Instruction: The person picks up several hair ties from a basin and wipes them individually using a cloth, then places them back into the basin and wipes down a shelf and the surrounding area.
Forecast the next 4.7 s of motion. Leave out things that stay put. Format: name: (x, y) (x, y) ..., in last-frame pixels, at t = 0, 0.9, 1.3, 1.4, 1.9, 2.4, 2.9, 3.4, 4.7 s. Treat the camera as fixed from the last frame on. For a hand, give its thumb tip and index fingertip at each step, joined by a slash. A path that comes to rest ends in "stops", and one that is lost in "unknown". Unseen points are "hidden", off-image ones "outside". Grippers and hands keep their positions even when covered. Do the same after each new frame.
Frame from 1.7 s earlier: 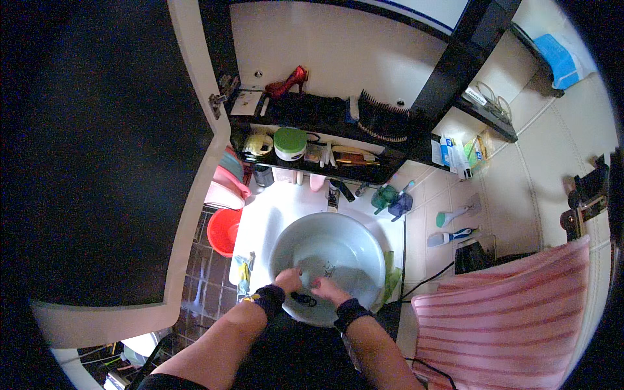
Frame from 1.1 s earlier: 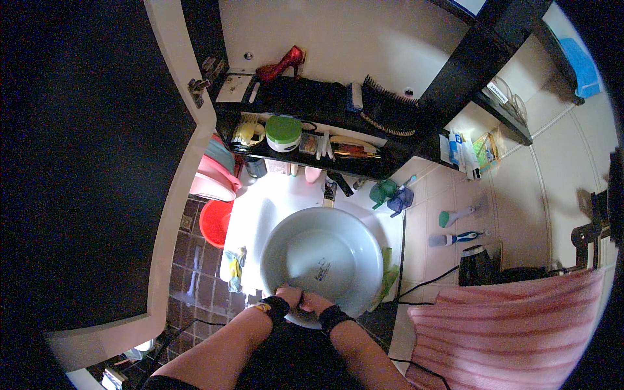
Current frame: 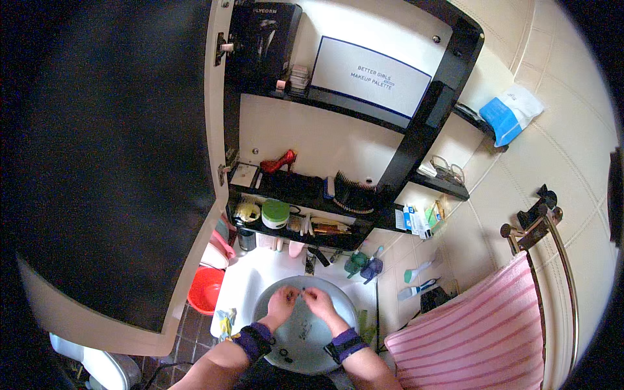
small bunch of black hair ties: (298, 292) (311, 185) hidden hidden hidden hidden hidden hidden hidden
left hand: (296, 294)/(297, 292) (299, 192)/(302, 181) (298, 236)/(300, 231) (298, 263)/(298, 259) (287, 340)/(293, 328) (279, 351)/(274, 348) (282, 347)/(279, 346) (282, 350)/(279, 349) (291, 352)/(288, 350)
right hand: (304, 293)/(306, 293) (319, 194)/(322, 183) (310, 255)/(309, 249) (305, 280)/(304, 277) (286, 352)/(284, 343) (280, 363)/(276, 356) (283, 363)/(277, 358) (280, 358)/(274, 351) (294, 352)/(292, 349)

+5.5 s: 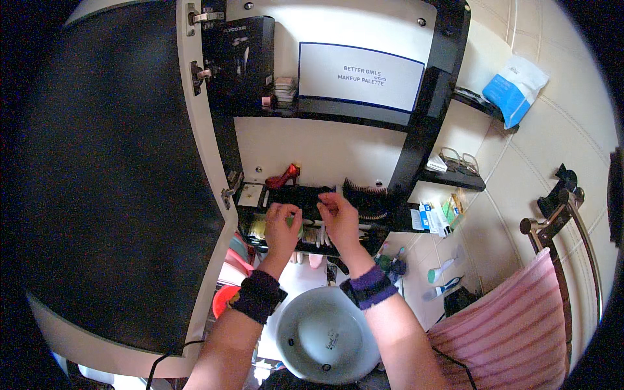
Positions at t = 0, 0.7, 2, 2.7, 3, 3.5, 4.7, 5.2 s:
small black hair tie: (327, 368) (327, 368) hidden (321, 357) (320, 308) (331, 205) (315, 183) (315, 183)
left hand: (299, 214)/(294, 213) (290, 218)/(291, 211) (299, 350)/(297, 348) (302, 347)/(303, 343) (315, 311)/(315, 305) (299, 218)/(298, 213) (299, 262)/(302, 259) (289, 308)/(292, 306)
right hand: (322, 207)/(323, 199) (324, 241)/(322, 233) (325, 364)/(326, 365) (316, 358)/(319, 355) (321, 312)/(322, 310) (331, 210)/(333, 206) (321, 268)/(321, 261) (315, 299)/(316, 293)

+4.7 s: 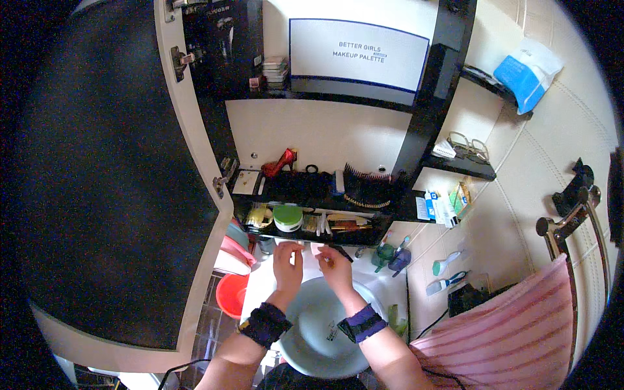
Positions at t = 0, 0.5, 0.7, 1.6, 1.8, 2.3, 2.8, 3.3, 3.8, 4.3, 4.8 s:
white jar with green lid: (288, 217) (288, 217) (288, 217) (288, 217) (288, 217) (288, 217) (288, 217) (288, 211) (289, 212) (288, 212) (288, 251)
left hand: (298, 252)/(300, 249) (289, 299)/(291, 297) (287, 305)/(289, 303) (274, 353)/(274, 345) (269, 361)/(268, 352) (265, 346)/(263, 335) (285, 261)/(277, 245) (291, 223)/(271, 200) (293, 224)/(273, 198) (296, 221)/(274, 199) (296, 260)/(272, 239)
right hand: (321, 258)/(321, 251) (316, 289)/(317, 284) (314, 294)/(314, 289) (288, 343)/(287, 334) (283, 350)/(281, 340) (287, 330)/(287, 319) (300, 257)/(305, 239) (299, 225)/(305, 204) (296, 225)/(302, 206) (295, 223)/(301, 205) (296, 266)/(303, 244)

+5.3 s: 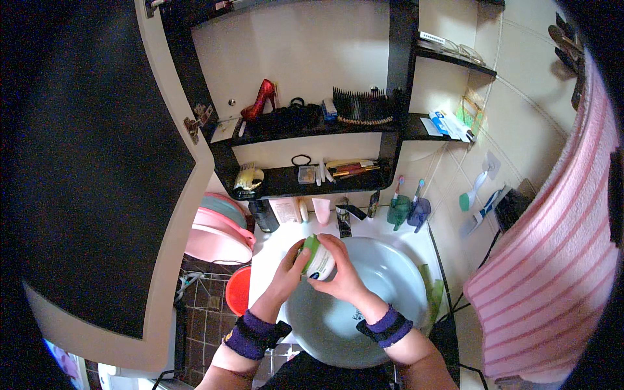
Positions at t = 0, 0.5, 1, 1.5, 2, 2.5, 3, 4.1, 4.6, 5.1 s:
white jar with green lid: (317, 257) (313, 285) (333, 300) (357, 281) (358, 282) (350, 283) stops
yellow and black hair claw clip: (249, 178) (249, 178) (249, 178) (249, 178) (249, 178) (249, 178) (249, 178) (250, 173) (294, 249) (318, 307)
left hand: (309, 252)/(303, 240) (310, 296)/(309, 263) (327, 316)/(331, 277) (350, 283)/(355, 267) (351, 299)/(361, 270) (345, 269)/(345, 255) (260, 215)/(244, 193) (253, 214)/(243, 190) (287, 276)/(291, 268) (323, 334)/(331, 326)
right hand: (313, 280)/(322, 237) (331, 268)/(314, 267) (340, 277)/(323, 282) (367, 268)/(355, 272) (370, 271)/(365, 272) (363, 248)/(356, 248) (285, 178)/(284, 182) (252, 173)/(257, 175) (297, 253)/(298, 246) (317, 314)/(320, 317)

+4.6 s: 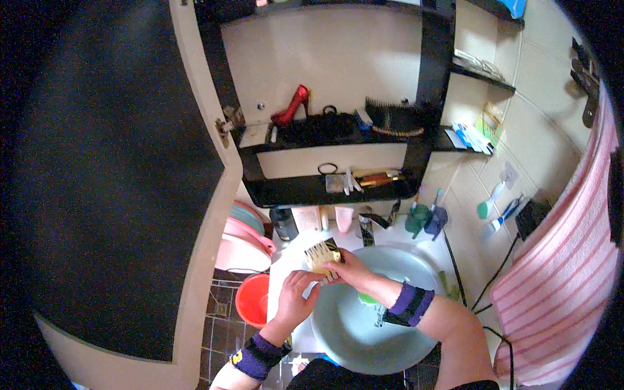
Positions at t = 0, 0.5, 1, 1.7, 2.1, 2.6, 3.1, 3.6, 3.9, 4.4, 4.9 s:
yellow and black hair claw clip: (324, 257) (342, 315) stops
small clear plastic box: (334, 183) (334, 183) (334, 183) (334, 183) (334, 183) (327, 184) (321, 193) (313, 210) (339, 256) hidden hidden
bunch of small white tubes: (350, 181) (350, 181) (350, 181) (350, 181) (350, 181) (342, 183) (334, 184) (331, 199) (350, 246) (364, 321) (365, 332)
left hand: (316, 285)/(320, 277) (348, 342)/(356, 333) (349, 337)/(358, 325) (352, 257)/(357, 246) (328, 194)/(319, 178) (327, 189)/(315, 179) (325, 196)/(308, 186) (317, 211)/(304, 201) (345, 259)/(330, 244) (373, 328)/(369, 329) (363, 340)/(366, 333)
right hand: (324, 262)/(323, 254) (339, 321)/(340, 325) (341, 311)/(341, 305) (352, 242)/(346, 238) (345, 191)/(351, 172) (331, 191)/(338, 182) (330, 190)/(334, 184) (331, 205)/(331, 196) (351, 252)/(348, 243) (368, 329)/(361, 322) (360, 330)/(359, 328)

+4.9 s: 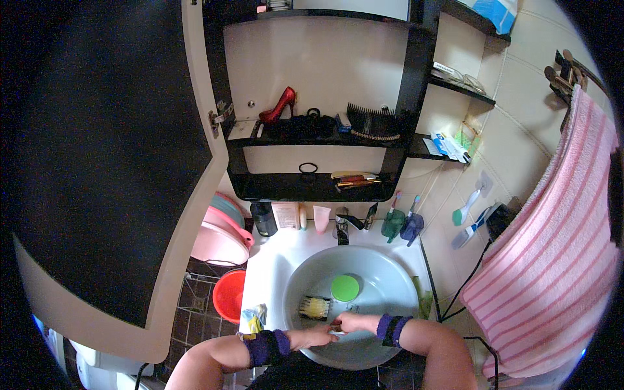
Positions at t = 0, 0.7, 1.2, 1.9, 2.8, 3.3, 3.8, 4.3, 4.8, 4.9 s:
large thin black hair tie: (308, 168) (308, 168) (308, 168) (310, 173) (314, 204) (329, 283) (339, 329) (340, 317) (342, 310) (342, 310)
left hand: (336, 339)/(338, 334) (347, 304)/(347, 301) (317, 209)/(312, 191) (304, 179)/(301, 167) (306, 200)/(306, 191) (318, 282)/(316, 281) (332, 326)/(331, 324) (329, 315)/(330, 314) (328, 281)/(330, 277) (335, 251)/(339, 244)
right hand: (333, 331)/(332, 329) (337, 285)/(334, 280) (344, 195)/(344, 186) (337, 196)/(343, 193) (339, 195)/(342, 192) (334, 266)/(335, 263) (349, 322)/(351, 318) (353, 318)/(353, 316) (358, 281)/(354, 272) (354, 260)/(352, 252)

